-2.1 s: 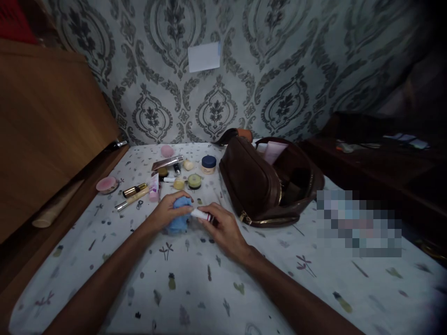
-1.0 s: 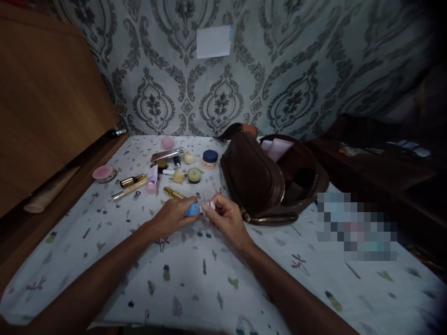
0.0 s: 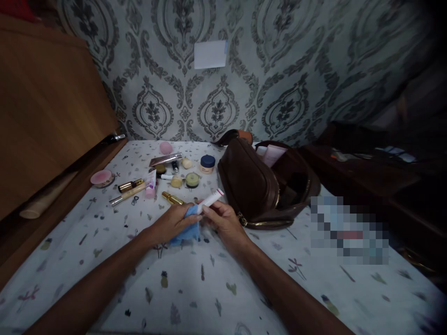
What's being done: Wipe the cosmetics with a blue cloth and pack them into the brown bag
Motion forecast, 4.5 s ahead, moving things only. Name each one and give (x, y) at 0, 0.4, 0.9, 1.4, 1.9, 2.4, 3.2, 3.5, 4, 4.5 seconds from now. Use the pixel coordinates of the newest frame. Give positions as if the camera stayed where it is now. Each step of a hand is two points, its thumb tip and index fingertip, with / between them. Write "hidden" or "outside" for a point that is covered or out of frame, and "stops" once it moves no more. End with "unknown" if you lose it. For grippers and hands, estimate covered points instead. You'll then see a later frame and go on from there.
blue cloth: (187, 226) (183, 215) (180, 214) (179, 220) (183, 226) (187, 228) (240, 223) (270, 232) (276, 237) (276, 239)
slim white cosmetic tube: (210, 200) (200, 213) (203, 212) (205, 205) (205, 207) (208, 207) (272, 205) (336, 207) (314, 187) (308, 190)
left hand: (201, 215)/(194, 222) (192, 200)/(189, 187) (187, 199)/(186, 201) (193, 198)/(189, 199) (200, 203)/(195, 205) (205, 212)/(198, 207) (263, 207)/(260, 200) (288, 214)/(293, 196) (265, 238)/(286, 218) (263, 240)/(283, 220)
right hand: (202, 207)/(197, 207) (197, 209)/(201, 220) (198, 211)/(200, 211) (209, 201)/(207, 199) (211, 205)/(208, 190) (216, 201)/(212, 194) (294, 196)/(284, 184) (372, 190)/(357, 178) (326, 179)/(317, 170) (298, 194)/(287, 189)

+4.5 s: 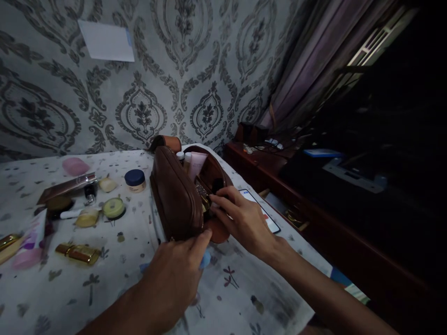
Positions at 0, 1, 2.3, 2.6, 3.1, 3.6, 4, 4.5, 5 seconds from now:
blue cloth: (205, 260) (202, 260) (66, 257) (34, 268) (38, 295) (38, 281) (42, 269) (39, 290) (41, 291)
slim white cosmetic tube: (219, 202) (216, 204) (206, 214) stops
shiny gold bottle: (78, 253) (78, 253) (94, 259) (82, 254) (79, 275) (88, 252) (74, 251) (87, 253) (89, 251)
left hand: (192, 267)/(210, 233) (192, 267)/(208, 229) (64, 253)/(74, 232) (35, 242)/(49, 225) (52, 256)/(46, 272) (28, 240)/(43, 242) outside/(55, 227) (51, 249)/(68, 240) (51, 252)/(68, 241)
right hand: (216, 205)/(208, 199) (227, 210)/(213, 202) (88, 273)/(87, 262) (74, 274)/(81, 265) (54, 300)/(74, 295) (70, 275)/(81, 272) (57, 283)/(78, 284) (66, 279)/(89, 246) (67, 270)/(90, 254)

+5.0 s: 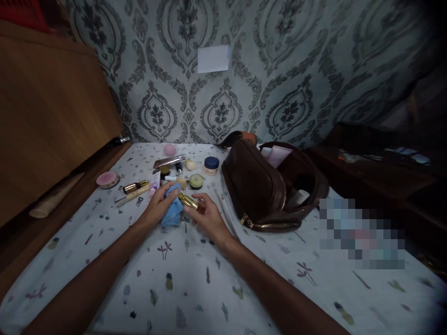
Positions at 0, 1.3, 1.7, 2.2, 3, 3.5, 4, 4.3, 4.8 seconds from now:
blue cloth: (172, 209) (175, 201) (178, 198) (183, 195) (178, 196) (180, 207) (186, 205) (181, 213) (180, 212)
left hand: (181, 189)/(181, 190) (177, 189)/(177, 179) (172, 183)/(175, 189) (186, 197)/(178, 196) (182, 192)/(173, 193) (187, 196)/(186, 190) (195, 213)/(195, 196) (192, 203)/(193, 196) (191, 203)/(188, 193)
right hand: (186, 203)/(190, 202) (191, 197)/(191, 205) (183, 204)/(186, 210) (182, 207)/(183, 211) (181, 210)/(188, 206) (199, 193)/(195, 195) (198, 192)/(203, 201) (200, 192)/(198, 192) (201, 189)/(203, 202)

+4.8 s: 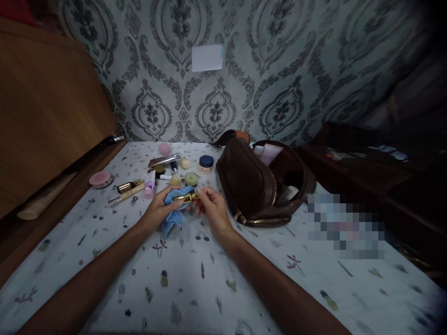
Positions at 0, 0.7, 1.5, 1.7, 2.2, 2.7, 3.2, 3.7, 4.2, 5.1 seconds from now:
blue cloth: (175, 209) (184, 215) (274, 237) hidden hidden hidden hidden hidden hidden (256, 212)
shiny gold bottle: (186, 197) (203, 201) (331, 180) (311, 185) (304, 183) (360, 177) (315, 188) (304, 187) (299, 188) hidden
left hand: (186, 201)/(183, 191) (198, 191)/(192, 195) (276, 230)/(284, 206) (272, 228)/(284, 213) (271, 226)/(289, 214) (271, 226)/(287, 214) (270, 223)/(283, 215) (263, 227)/(280, 217) (269, 221)/(282, 216) (250, 211)/(274, 203)
right hand: (196, 187)/(198, 199) (199, 204)/(201, 206) (343, 182)/(337, 171) (318, 185)/(318, 172) (304, 187)/(296, 175) (373, 144)/(333, 158) (316, 193)/(316, 190) (311, 194)/(298, 190) (305, 199)/(291, 194) (299, 202)/(302, 210)

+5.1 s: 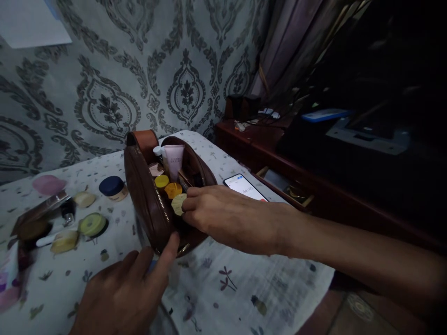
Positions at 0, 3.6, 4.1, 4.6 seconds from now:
blue cloth: (152, 267) hidden hidden (66, 283)
left hand: (148, 265)/(174, 236) (168, 279)/(182, 240) (131, 293)/(141, 262) (48, 268)/(62, 252)

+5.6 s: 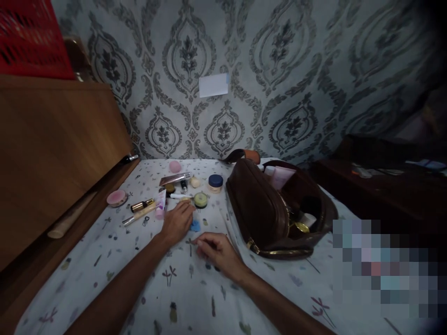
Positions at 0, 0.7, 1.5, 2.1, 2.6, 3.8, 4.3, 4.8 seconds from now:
blue cloth: (194, 224) (194, 223) (194, 224) (194, 225) (194, 225) (167, 205) (170, 225) (202, 231)
shiny gold bottle: (300, 226) (300, 226) (305, 225) (306, 200) hidden hidden hidden hidden
pink squeeze tube: (161, 204) (161, 204) (161, 204) (161, 204) (161, 204) hidden (177, 220) (207, 230)
left hand: (190, 213)/(196, 211) (189, 211)/(192, 206) (191, 213)/(193, 212) (191, 215)/(193, 213) (191, 215)/(192, 213) (164, 208)/(166, 194) (181, 212)/(179, 205) (212, 225)/(198, 200)
right hand: (194, 241)/(194, 249) (196, 246)/(195, 252) (305, 233)/(301, 230) (308, 204)/(302, 206) (298, 206)/(293, 207) (203, 245)/(198, 249) (191, 244)/(190, 227) (200, 250)/(204, 225)

